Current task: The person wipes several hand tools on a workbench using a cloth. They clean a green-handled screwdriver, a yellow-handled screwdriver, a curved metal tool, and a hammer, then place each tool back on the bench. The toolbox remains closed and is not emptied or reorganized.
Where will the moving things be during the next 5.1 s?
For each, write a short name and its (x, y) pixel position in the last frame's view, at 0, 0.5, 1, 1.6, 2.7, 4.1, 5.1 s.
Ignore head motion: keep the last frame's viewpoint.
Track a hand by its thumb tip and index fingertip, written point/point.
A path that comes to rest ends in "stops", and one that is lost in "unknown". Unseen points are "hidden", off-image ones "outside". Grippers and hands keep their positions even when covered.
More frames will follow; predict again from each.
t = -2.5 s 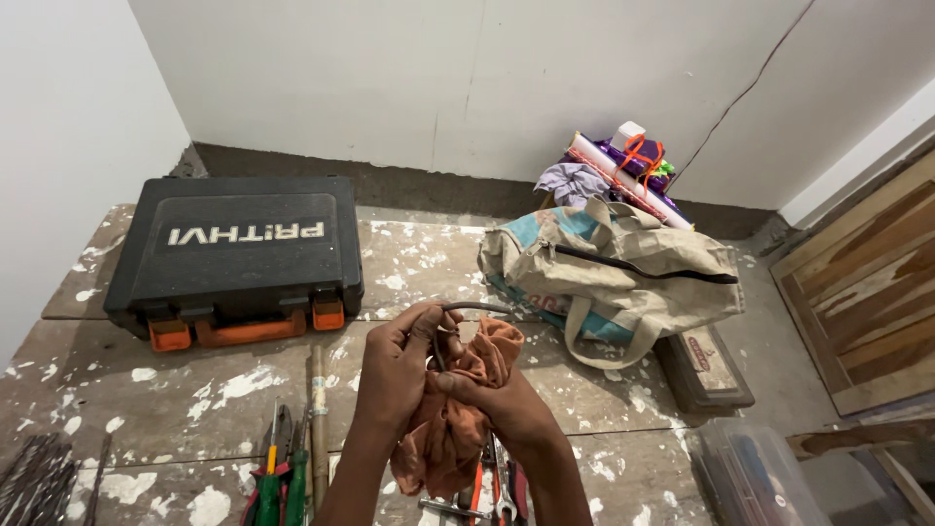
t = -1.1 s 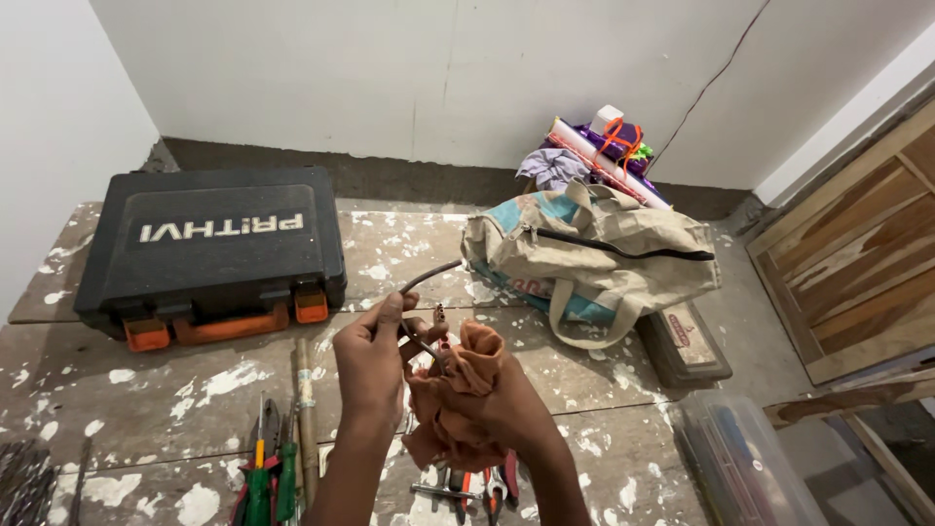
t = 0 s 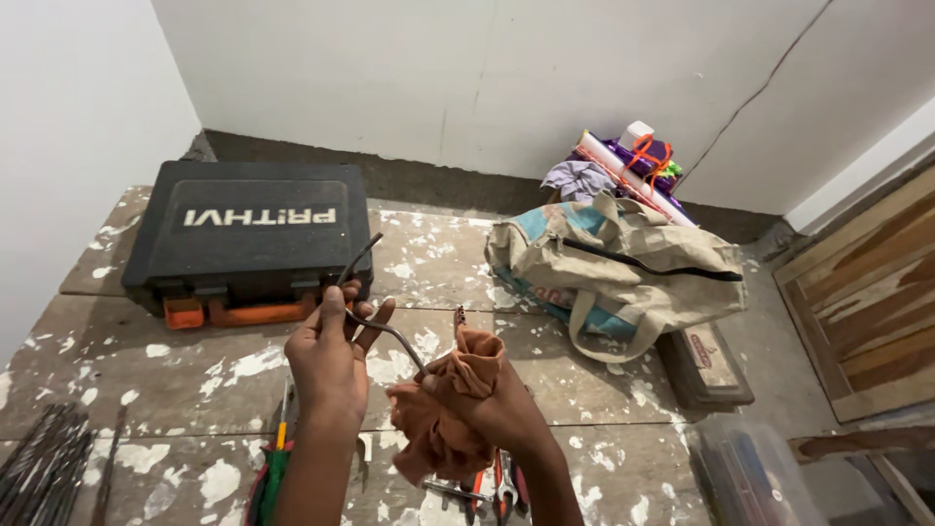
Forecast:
orange cloth: (446, 409) (416, 399) (368, 403) (345, 439) (328, 468) hidden (490, 427)
curved metal tool: (355, 311) (329, 313) (309, 328) (238, 394) (239, 435) stops
left hand: (332, 291)/(356, 292) (350, 317)/(351, 303) (340, 363)/(335, 352) (242, 439)/(256, 423) (238, 473)/(243, 471) (278, 444)/(250, 427) (425, 416)/(417, 404)
right hand: (429, 383)/(448, 354) (401, 366)/(415, 371) (347, 408)/(348, 375) (316, 439)/(330, 430) (304, 439)/(321, 441) (344, 414)/(334, 433) (493, 377)/(501, 383)

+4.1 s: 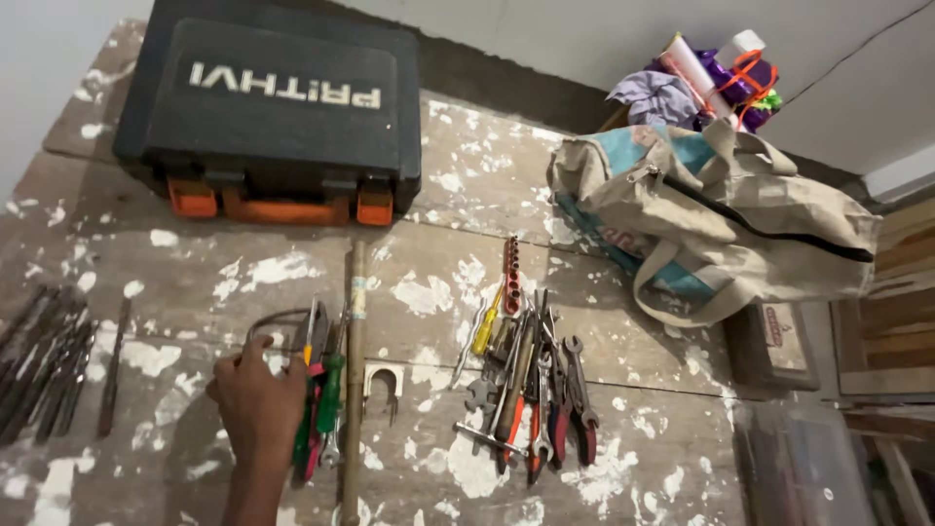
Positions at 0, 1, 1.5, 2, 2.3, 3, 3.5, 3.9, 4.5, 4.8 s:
orange cloth: hidden (545, 384) (592, 405) (598, 409) (597, 408) (590, 403) (573, 404) (572, 384) (531, 352) (528, 364)
brown rod-shaped chisel: (516, 380) (516, 380) (516, 380) (516, 380) (533, 367) (534, 368) (551, 333) (569, 310) (517, 300) (504, 312)
left hand: (299, 363)/(268, 340) (462, 352)/(453, 337) (500, 394)/(495, 383) (522, 407)/(504, 401) (523, 409)/(505, 404) (533, 384)/(518, 400) (540, 360)/(543, 373) (541, 347)/(547, 347) (498, 224)/(503, 205) (497, 230)/(515, 220)
right hand: (445, 430)/(422, 446) (556, 329)/(562, 336) (618, 357)/(613, 357) (621, 359)/(618, 362) (617, 358)/(616, 361) (604, 350)/(609, 353) (571, 337)/(564, 338) (559, 329)/(548, 326) (494, 324)/(505, 311) (488, 345)/(490, 322)

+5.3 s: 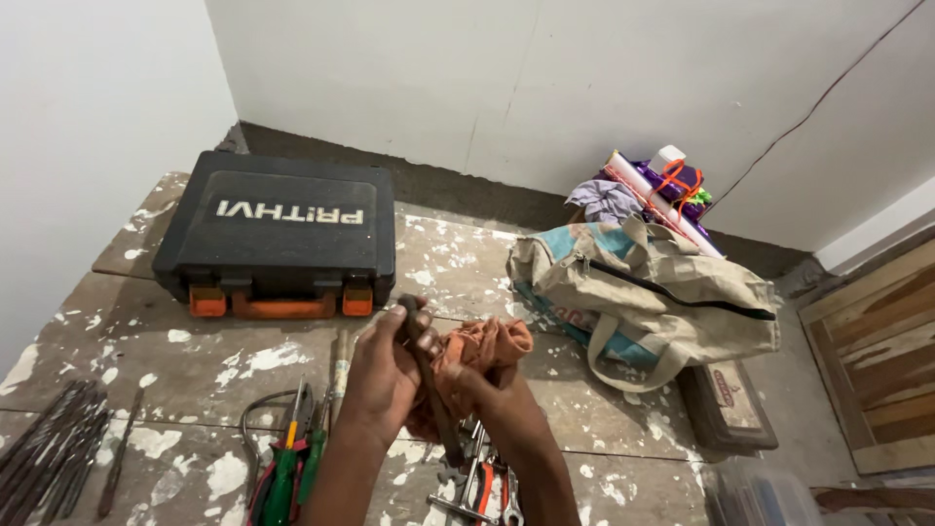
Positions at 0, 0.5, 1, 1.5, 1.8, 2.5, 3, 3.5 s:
orange cloth: (470, 365) (432, 398) (442, 419) (430, 409) (434, 388) (439, 380) (456, 402) (453, 395)
brown rod-shaped chisel: (431, 383) (403, 366) (388, 370) (384, 374) (380, 373) (377, 369) (383, 358) (394, 350)
left hand: (403, 309)/(423, 306) (343, 310)/(361, 305) (305, 319)/(332, 335) (303, 320)/(318, 334) (294, 332)/(309, 353) (272, 339)/(296, 349) (289, 345)/(304, 349) (301, 338)/(318, 342)
right hand: (448, 366)/(451, 349) (425, 398)/(432, 357) (434, 386)/(417, 374) (426, 398)/(433, 368) (428, 395)/(425, 370) (454, 380)/(466, 363) (466, 355)/(463, 351) (484, 337)/(468, 350)

